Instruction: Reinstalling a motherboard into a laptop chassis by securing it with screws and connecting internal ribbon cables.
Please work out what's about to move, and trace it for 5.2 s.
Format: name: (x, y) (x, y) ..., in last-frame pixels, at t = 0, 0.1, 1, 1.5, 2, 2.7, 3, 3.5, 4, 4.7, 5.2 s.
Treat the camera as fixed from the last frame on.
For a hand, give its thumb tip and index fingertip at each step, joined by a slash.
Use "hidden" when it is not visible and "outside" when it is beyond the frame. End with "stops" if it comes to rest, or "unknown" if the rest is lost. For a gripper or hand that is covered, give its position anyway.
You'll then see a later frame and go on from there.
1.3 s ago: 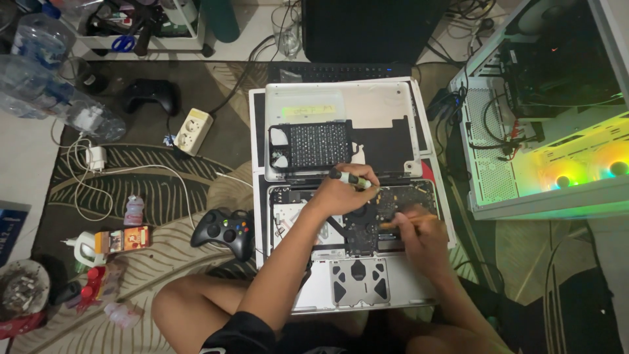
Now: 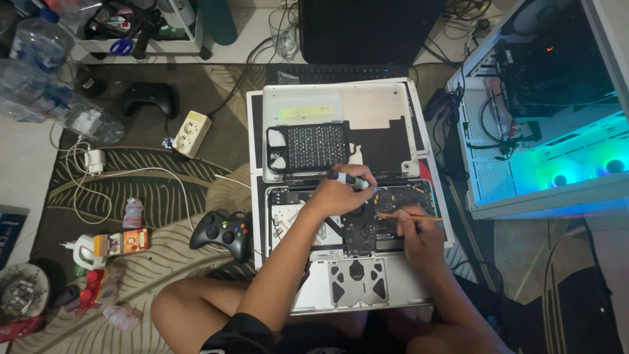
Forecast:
right hand: (403, 214)/(393, 219) (403, 213)/(393, 219) (401, 211)/(393, 220) (398, 216)/(397, 232) (399, 220)/(395, 230) (395, 217)/(393, 230) (397, 216)/(392, 232) (401, 214)/(398, 232) (403, 213)/(402, 234) (402, 217)/(397, 231) (405, 213)/(400, 228)

